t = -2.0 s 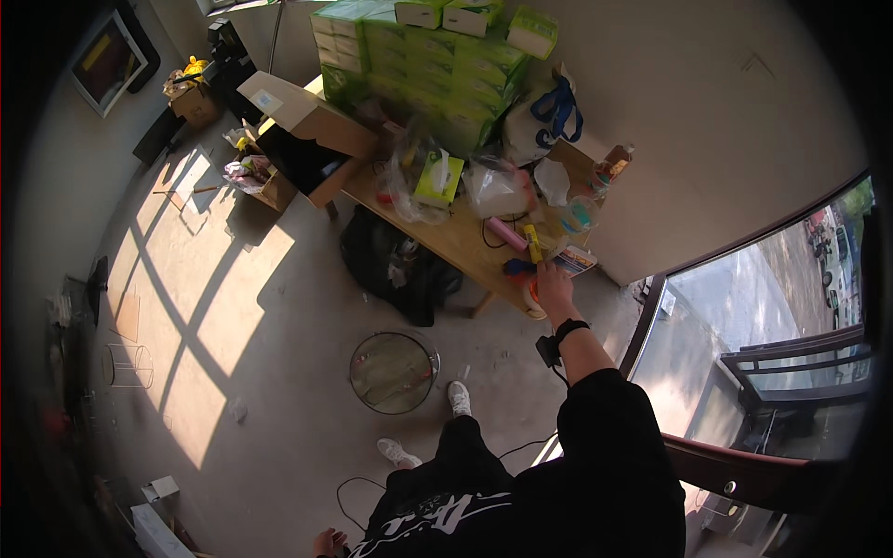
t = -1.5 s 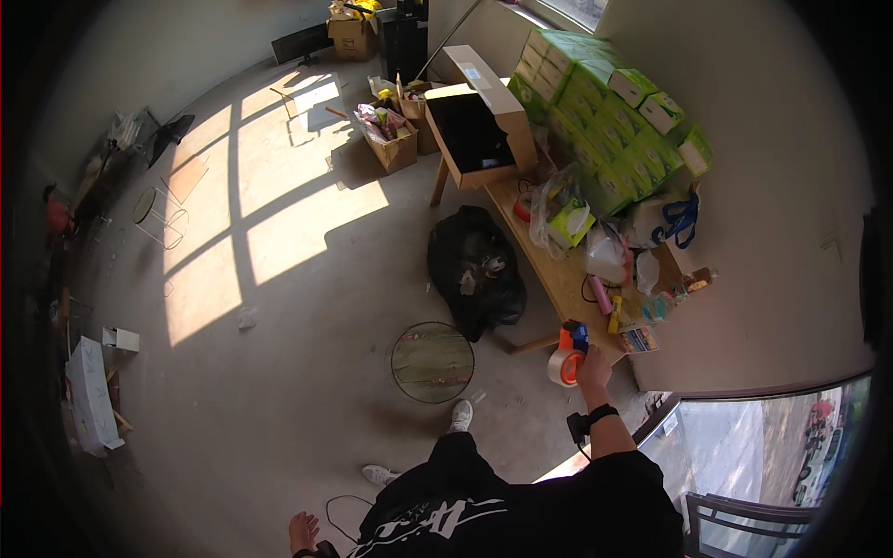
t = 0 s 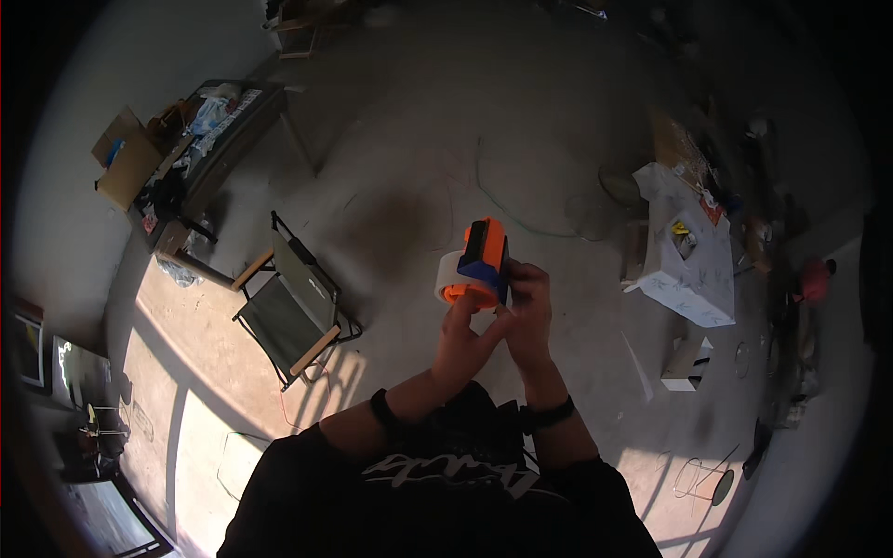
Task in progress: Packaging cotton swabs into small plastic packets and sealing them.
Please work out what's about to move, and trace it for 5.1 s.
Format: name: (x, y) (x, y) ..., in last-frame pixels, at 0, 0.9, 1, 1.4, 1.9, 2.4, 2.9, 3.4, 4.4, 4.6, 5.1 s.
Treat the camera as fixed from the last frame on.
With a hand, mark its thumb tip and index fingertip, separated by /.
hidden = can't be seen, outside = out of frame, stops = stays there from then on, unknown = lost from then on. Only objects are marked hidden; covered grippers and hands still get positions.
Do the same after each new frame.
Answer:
orange and blue tape dispenser: (474, 268) (496, 32) (501, 25) (512, 5) outside outside outside outside (623, 1) (625, 2) (630, 5)
left hand: (506, 321)/(488, 300) (493, 15)/(492, 4) (498, 10)/(499, 1) outside outside outside outside outside outside outside (629, 2)/(629, 4)
right hand: (493, 301)/(513, 278) (495, 40)/(493, 28) (501, 33)/(499, 22) (517, 8)/(515, 4) outside outside outside outside (623, 3)/(623, 2) (626, 4)/(626, 2) (631, 6)/(631, 5)

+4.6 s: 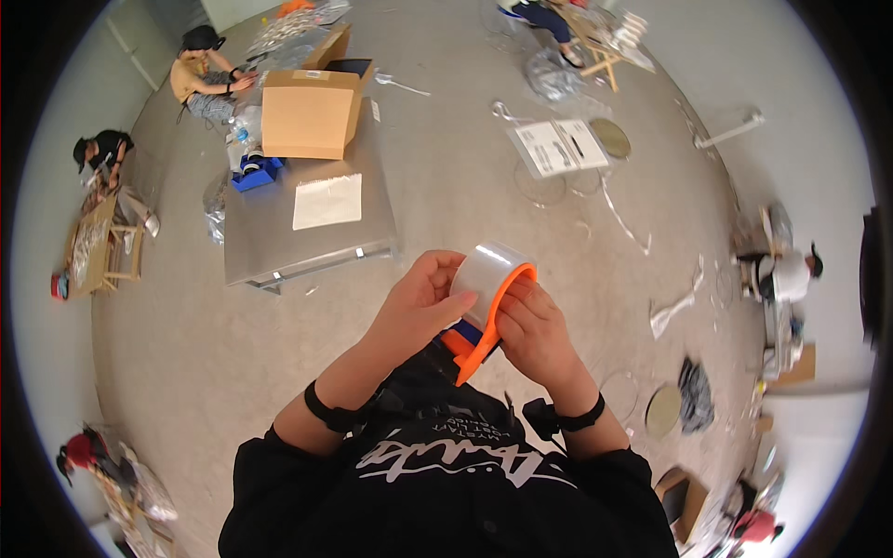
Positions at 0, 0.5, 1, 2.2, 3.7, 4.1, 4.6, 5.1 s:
orange and blue tape dispenser: (483, 307) (496, 90) (475, 19) outside outside outside outside outside
left hand: (470, 295)/(471, 264) (486, 76)/(484, 77) (466, 10)/(463, 13) outside outside outside outside outside
right hand: (499, 325)/(493, 311) (509, 103)/(504, 92) (484, 25)/(480, 20) outside outside outside outside outside

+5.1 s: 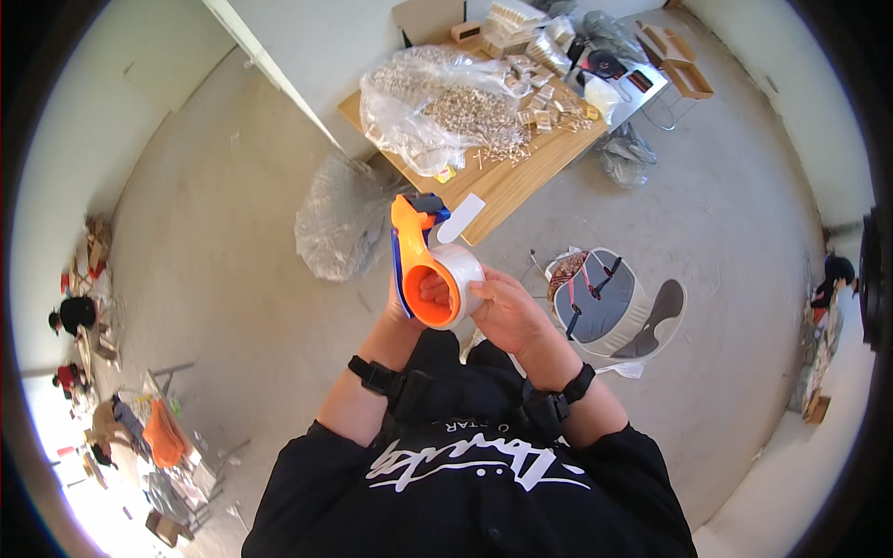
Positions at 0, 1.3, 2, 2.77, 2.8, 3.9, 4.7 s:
orange and blue tape dispenser: (431, 262) (468, 190) (468, 174) (466, 164) stops
left hand: (402, 237)/(452, 256) (452, 195)/(471, 197) (456, 176)/(473, 179) (455, 160)/(475, 161) stops
right hand: (472, 281)/(448, 264) (496, 178)/(482, 181) (498, 166)/(482, 169) stops

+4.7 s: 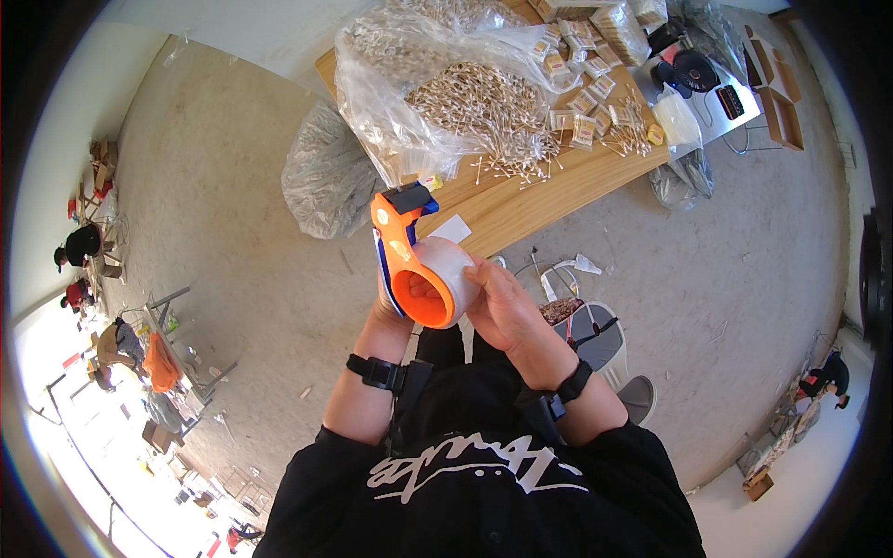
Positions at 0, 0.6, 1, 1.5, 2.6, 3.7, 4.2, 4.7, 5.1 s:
orange and blue tape dispenser: (420, 255) (421, 258) (416, 253) (415, 251) (419, 257) (420, 250) (423, 246) (412, 233) (425, 230)
left hand: (405, 247)/(438, 243) (402, 248)/(437, 243) (401, 245)/(436, 242) (402, 246)/(434, 240) (395, 247)/(435, 244) (390, 228)/(443, 234) (399, 219)/(443, 227) (396, 218)/(430, 214) (378, 205)/(405, 192)
right hand: (462, 271)/(442, 256) (463, 271)/(441, 258) (461, 269)/(438, 253) (464, 260)/(437, 251) (457, 285)/(433, 259) (452, 272)/(432, 252) (453, 264)/(434, 249) (460, 278)/(437, 237) (471, 274)/(448, 212)

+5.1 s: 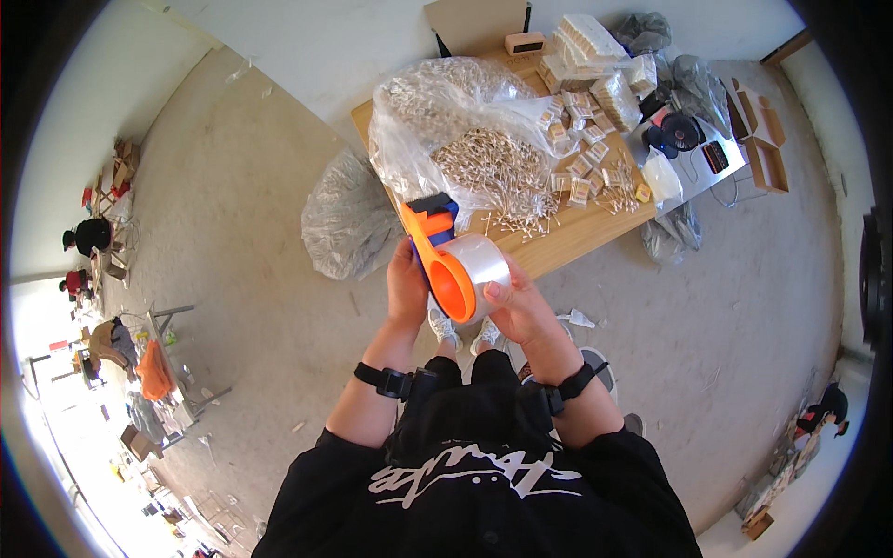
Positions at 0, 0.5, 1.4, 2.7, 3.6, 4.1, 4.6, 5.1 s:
orange and blue tape dispenser: (449, 258) (451, 242) (488, 266) (487, 285) (485, 292) (479, 302) stops
left hand: (411, 237)/(433, 230) (457, 258)/(456, 236) (471, 288)/(473, 268) (478, 305)/(478, 290) (479, 304)/(478, 290) (480, 313)/(469, 308) (469, 303)/(465, 300) (478, 316)/(473, 306)
right hand: (488, 285)/(469, 245) (510, 267)/(492, 220) (476, 278)/(475, 244) (492, 290)/(486, 274) (485, 296)/(485, 283) (481, 306)/(492, 292) stops

